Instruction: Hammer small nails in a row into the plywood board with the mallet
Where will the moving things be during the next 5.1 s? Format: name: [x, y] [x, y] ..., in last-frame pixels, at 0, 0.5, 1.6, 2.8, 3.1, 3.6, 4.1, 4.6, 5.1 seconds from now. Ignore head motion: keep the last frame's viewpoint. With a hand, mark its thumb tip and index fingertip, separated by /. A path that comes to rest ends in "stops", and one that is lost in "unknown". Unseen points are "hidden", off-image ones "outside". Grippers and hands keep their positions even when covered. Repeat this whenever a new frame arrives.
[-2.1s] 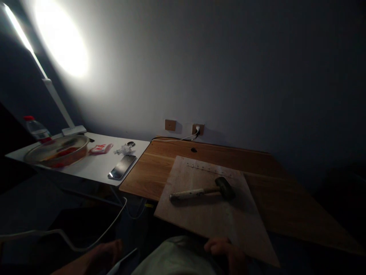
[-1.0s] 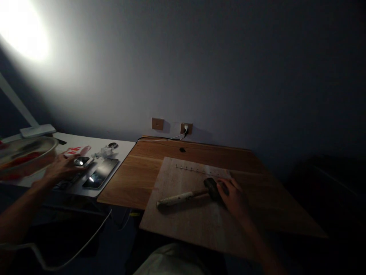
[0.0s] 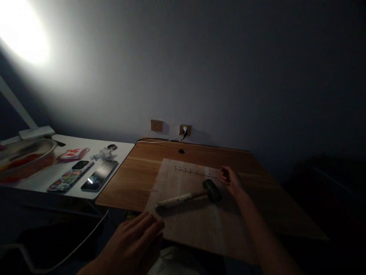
bunch of small nails: [194, 171] [194, 171] [192, 168] [190, 166] [189, 165] [186, 164] [182, 166] [182, 176] [182, 187]
left hand: [153, 238]/[162, 229] [174, 168]/[179, 169] [180, 169]/[181, 169] [185, 170]/[185, 170] [186, 169]/[184, 171] [186, 161]/[185, 165] [184, 159]/[183, 166] [190, 177]/[191, 179] [161, 202]/[165, 194]
right hand: [222, 166]/[222, 172] [208, 170]/[210, 172] [200, 160]/[201, 167] [192, 164]/[192, 165] [196, 158]/[194, 162] [185, 158]/[184, 163] [183, 161]/[176, 161] [212, 178]/[206, 173] [239, 216]/[235, 205]

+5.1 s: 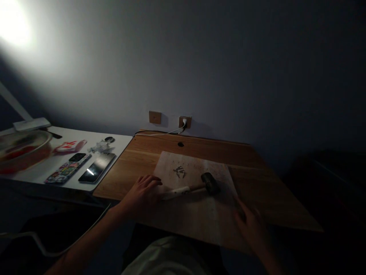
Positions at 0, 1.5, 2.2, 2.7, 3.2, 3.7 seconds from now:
black-headed mallet with pale handle: [188, 189] [188, 189] [192, 199] [208, 210] [232, 212] [231, 213]
plywood board: [193, 195] [177, 194] [193, 200] stops
left hand: [159, 195]/[163, 187] [147, 211]/[148, 191] [163, 219]/[162, 213] [189, 249]/[187, 231] [173, 185]/[175, 186] [177, 183]/[179, 181]
right hand: [237, 209]/[233, 198] [217, 200]/[216, 191] [208, 218]/[203, 219] unknown

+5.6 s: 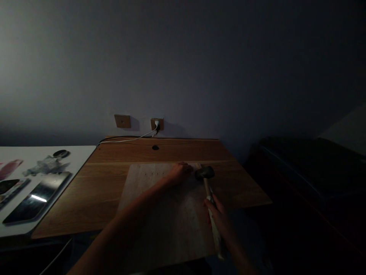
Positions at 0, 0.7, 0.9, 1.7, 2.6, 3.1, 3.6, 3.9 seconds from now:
black-headed mallet with pale handle: [210, 201] [207, 195] [206, 195] [205, 196] stops
right hand: [205, 198]/[205, 192] [203, 192]/[202, 185] [203, 194]/[203, 185] [202, 195]/[202, 184] stops

